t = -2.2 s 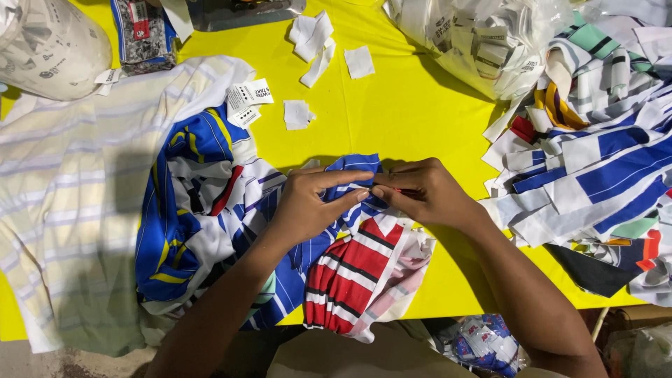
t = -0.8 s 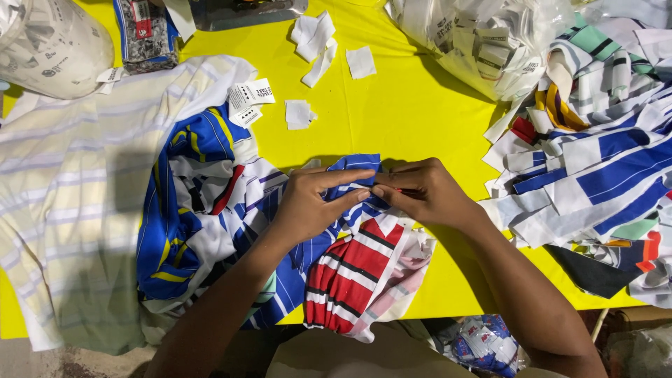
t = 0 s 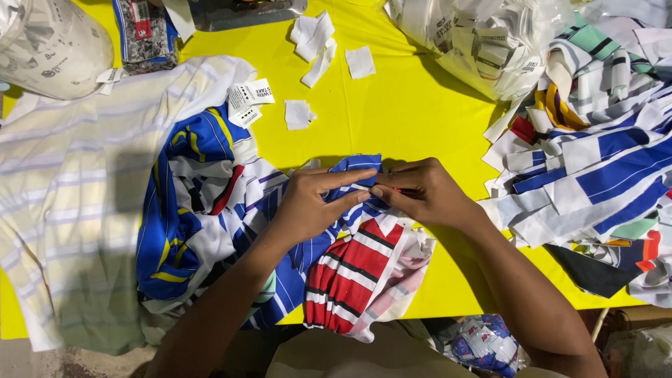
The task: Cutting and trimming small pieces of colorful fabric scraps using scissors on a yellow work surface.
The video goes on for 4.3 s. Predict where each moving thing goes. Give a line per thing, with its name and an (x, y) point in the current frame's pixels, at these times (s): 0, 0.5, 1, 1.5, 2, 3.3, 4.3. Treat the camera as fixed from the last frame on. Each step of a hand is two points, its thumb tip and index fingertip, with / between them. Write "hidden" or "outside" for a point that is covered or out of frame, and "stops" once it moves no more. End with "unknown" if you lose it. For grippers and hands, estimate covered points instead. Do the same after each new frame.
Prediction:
left hand: (370, 190)/(378, 164) (369, 193)/(380, 167) (364, 190)/(375, 167) (360, 187)/(367, 178) (361, 189)/(367, 178) (361, 191)/(369, 176) (365, 196)/(375, 178)

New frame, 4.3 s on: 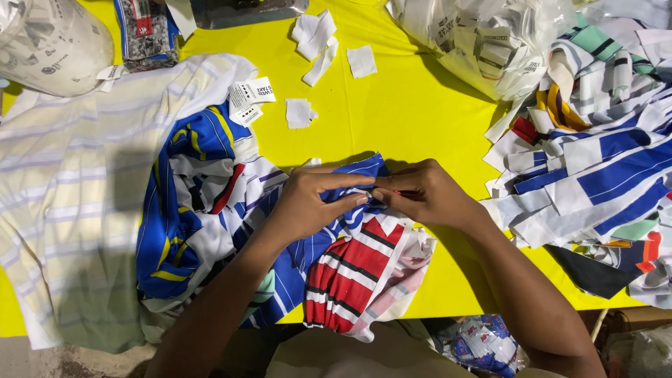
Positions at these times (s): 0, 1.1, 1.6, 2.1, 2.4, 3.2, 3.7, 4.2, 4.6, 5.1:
red and black thread snips: (405, 193) (406, 194) (406, 195) (405, 196) (403, 196) (405, 196) (409, 179) (413, 171) (417, 165) (416, 164)
left hand: (366, 195)/(376, 177) (366, 199)/(378, 179) (365, 198)/(377, 178) (367, 199)/(378, 177) (366, 199)/(378, 176) (366, 200)/(378, 178) (349, 177)/(364, 162) (345, 188)/(348, 175) (345, 194)/(331, 196) (343, 173)/(371, 177)
right hand: (378, 193)/(360, 184) (378, 196)/(359, 188) (378, 197)/(360, 190) (378, 197)/(360, 190) (374, 199)/(358, 193) (376, 198)/(359, 192) (387, 184)/(370, 169) (387, 186)/(386, 182) (394, 178)/(390, 174) (395, 174)/(392, 175)

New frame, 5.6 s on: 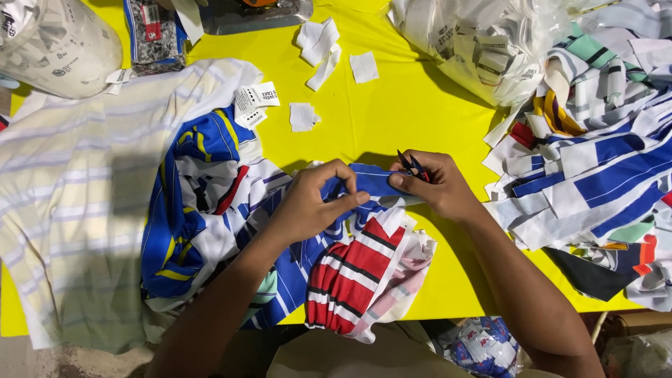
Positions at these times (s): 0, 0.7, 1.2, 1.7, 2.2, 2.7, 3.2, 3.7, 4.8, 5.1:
red and black thread snips: (414, 168) (410, 167) (402, 183) (398, 190) stops
left hand: (360, 194)/(357, 190) (370, 199)/(376, 195) (361, 188)/(366, 179) (361, 189)/(366, 179) (360, 189)/(367, 182) (361, 187)/(368, 176) stops
right hand: (394, 178)/(391, 182) (387, 175)/(389, 182) (385, 194)/(373, 183) (380, 200)/(364, 186) (384, 196)/(369, 190) (381, 193)/(370, 190) (380, 193)/(369, 190) stops

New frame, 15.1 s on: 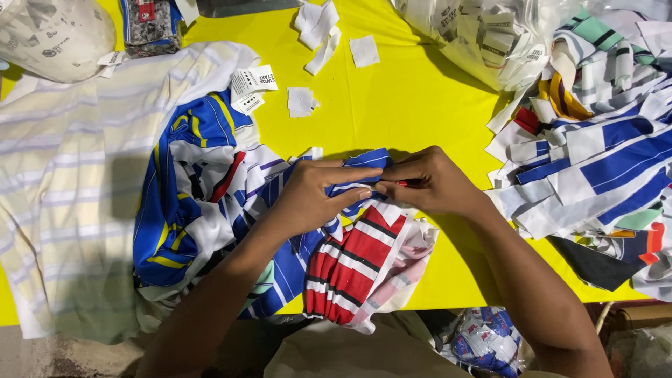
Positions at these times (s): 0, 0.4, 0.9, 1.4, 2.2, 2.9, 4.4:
left hand: (372, 187)/(384, 164) (362, 182)/(377, 162) (361, 181)/(368, 173) (364, 183)/(371, 173) (367, 182)/(374, 169) stops

